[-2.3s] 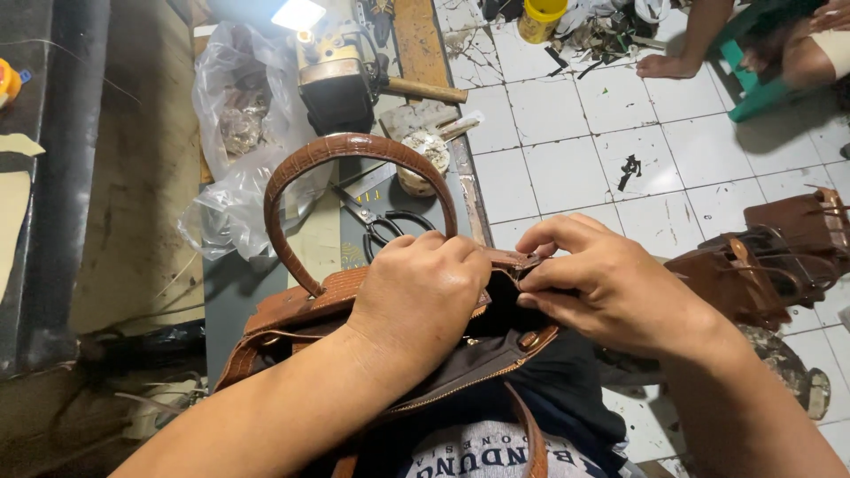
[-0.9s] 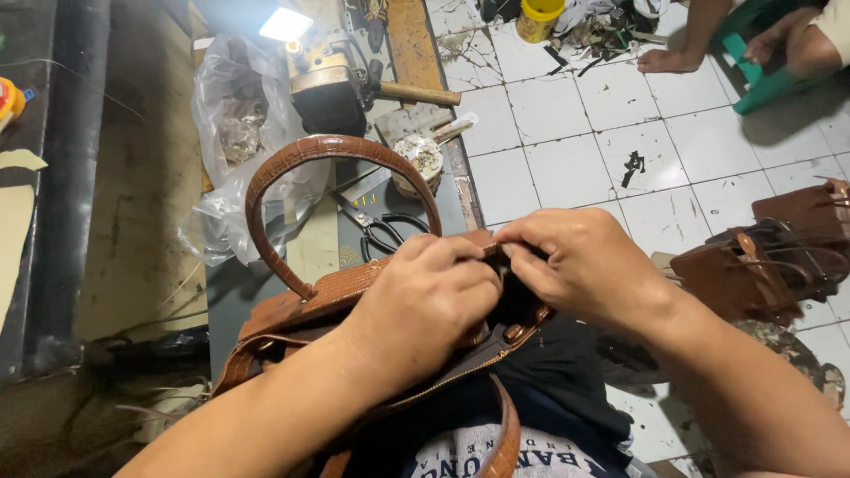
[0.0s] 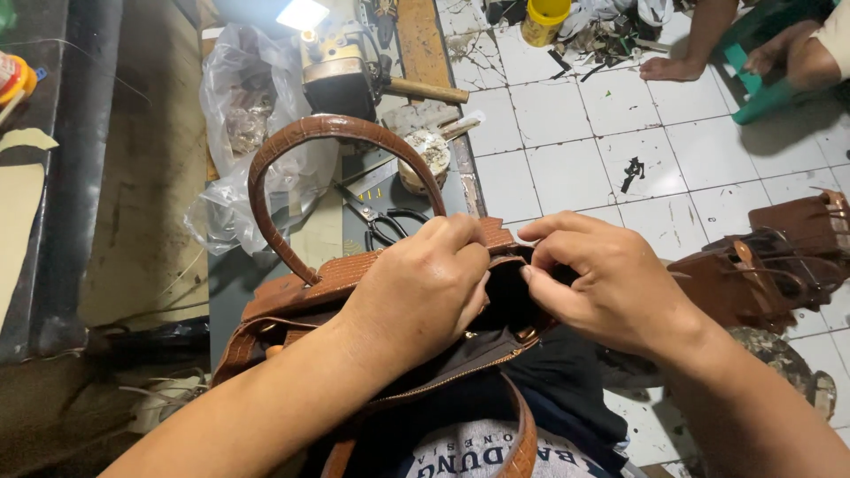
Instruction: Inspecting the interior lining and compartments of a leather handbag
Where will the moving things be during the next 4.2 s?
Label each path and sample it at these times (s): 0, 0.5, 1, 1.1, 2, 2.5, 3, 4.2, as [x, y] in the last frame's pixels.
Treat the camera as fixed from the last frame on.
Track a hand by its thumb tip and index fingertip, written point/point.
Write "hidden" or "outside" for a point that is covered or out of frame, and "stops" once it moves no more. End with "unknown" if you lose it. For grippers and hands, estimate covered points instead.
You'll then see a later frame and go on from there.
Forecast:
left hand: [488, 272]/[471, 275] [497, 283]/[483, 261] [484, 262]/[482, 267] [477, 266]/[479, 264] [497, 262]/[485, 256] [500, 259]/[487, 259] [499, 258]/[483, 260] [483, 275]/[466, 274]
right hand: [529, 270]/[542, 279] [524, 269]/[528, 264] [531, 277]/[536, 284] [525, 273]/[534, 279] [530, 259]/[539, 272] [532, 258]/[543, 272] [524, 265]/[530, 233] [522, 256]/[518, 252]

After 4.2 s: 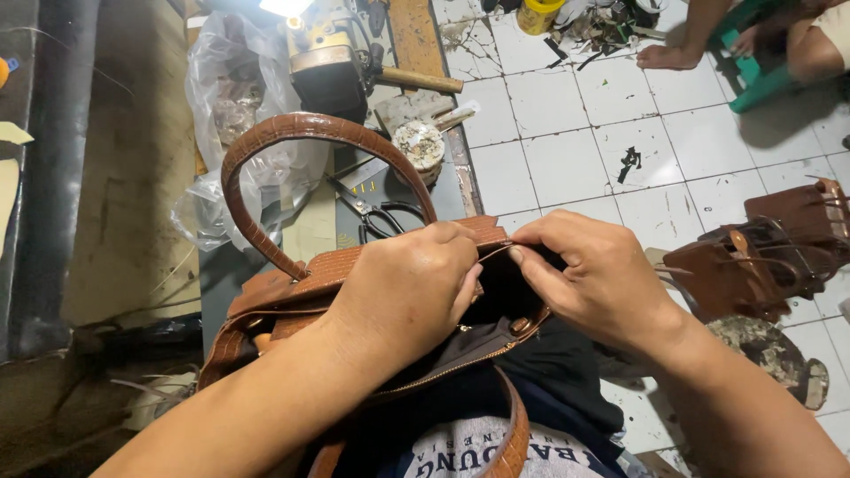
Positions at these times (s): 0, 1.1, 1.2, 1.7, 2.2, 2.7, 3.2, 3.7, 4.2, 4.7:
left hand: [477, 271]/[459, 270] [481, 265]/[466, 258] [471, 273]/[460, 267] [447, 268]/[434, 271] [447, 263]/[435, 262] [446, 260]/[433, 268] [447, 265]/[436, 268] [453, 260]/[441, 266] [457, 266]/[444, 266] [460, 263]/[446, 267]
right hand: [517, 251]/[512, 247] [498, 252]/[492, 241] [501, 251]/[492, 240] [500, 251]/[491, 238] [501, 250]/[493, 238] [500, 251]/[493, 241] [501, 254]/[493, 244] [495, 263]/[478, 229] [486, 259]/[473, 244] [479, 251]/[479, 256]

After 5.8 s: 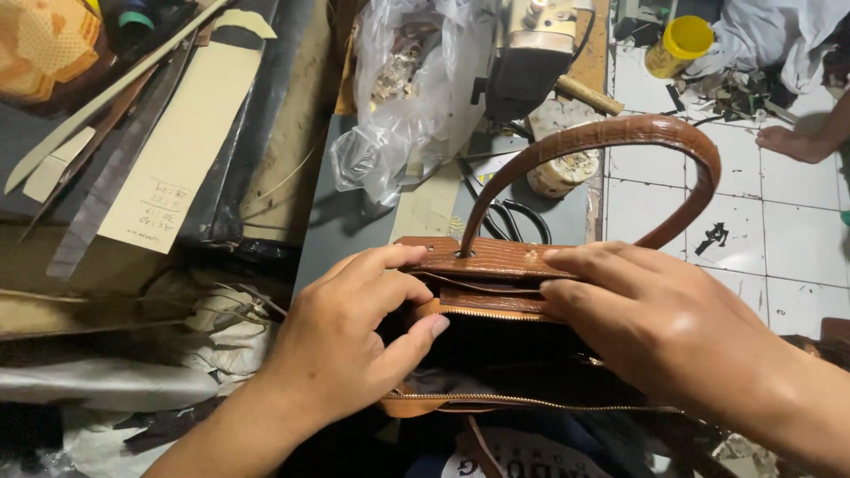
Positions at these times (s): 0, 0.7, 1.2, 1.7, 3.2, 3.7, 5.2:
brown crocodile-pattern leather handbag: [545, 332] [521, 337] [529, 344] [529, 345] [577, 335] [559, 336] [541, 349]
left hand: [435, 321]/[425, 303] [425, 285]/[423, 259] [430, 277]/[438, 263] [430, 275]/[433, 268] [448, 281]/[446, 283] [442, 274]/[440, 274] [432, 284]/[430, 288]
right hand: [571, 314]/[552, 290] [474, 284]/[485, 290] [471, 286]/[486, 288] [474, 284]/[492, 288] [690, 296]/[678, 278] [666, 286]/[652, 282] [646, 305]/[637, 281]

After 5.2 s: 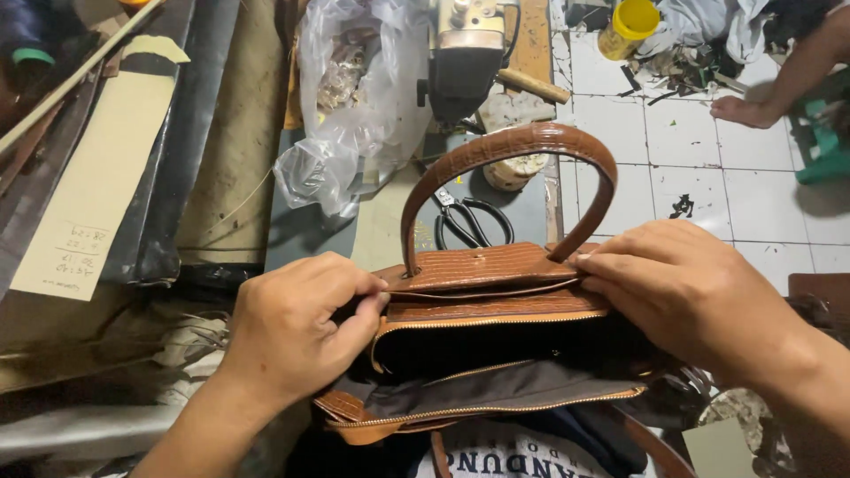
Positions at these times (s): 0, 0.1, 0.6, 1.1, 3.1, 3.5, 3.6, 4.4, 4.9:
brown crocodile-pattern leather handbag: [491, 343] [490, 342] [484, 348] [499, 351] [552, 330] [476, 318] [489, 340] [487, 352] [493, 351]
left hand: [376, 291]/[374, 296] [375, 291]/[373, 296] [368, 302]/[369, 302] [409, 325]/[403, 287] unknown
right hand: [590, 286]/[579, 263] [593, 291]/[579, 261] [594, 295]/[582, 265] [592, 305]/[589, 275] [599, 291]/[588, 272] [607, 296]/[594, 271] [602, 291]/[589, 265] [599, 299]/[589, 275] [607, 301]/[594, 273]

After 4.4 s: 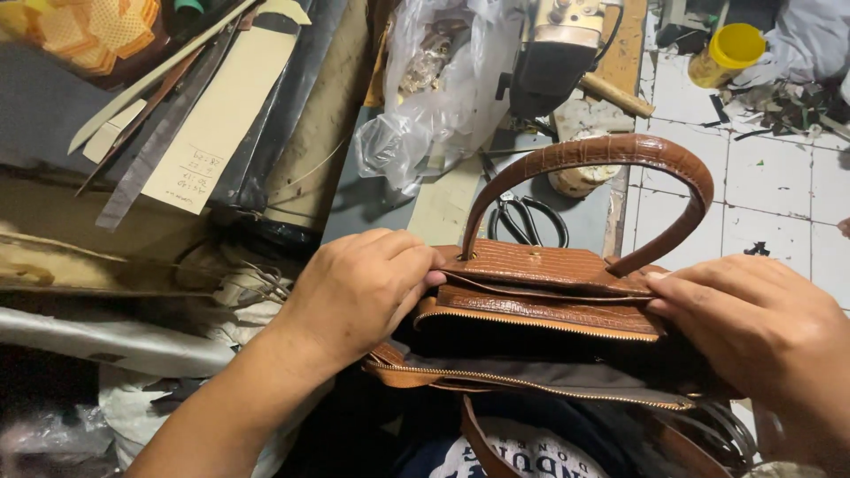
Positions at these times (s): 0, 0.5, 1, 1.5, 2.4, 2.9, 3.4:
left hand: [437, 267]/[423, 273] [439, 275]/[432, 274] [442, 277]/[437, 276] [437, 276]/[452, 269] [454, 271]/[455, 268] [461, 268]/[445, 275] [474, 271]/[458, 270]
right hand: [656, 312]/[649, 285] [666, 312]/[657, 282] [659, 304]/[646, 274] [642, 298]/[640, 281] [643, 304]/[640, 282] stops

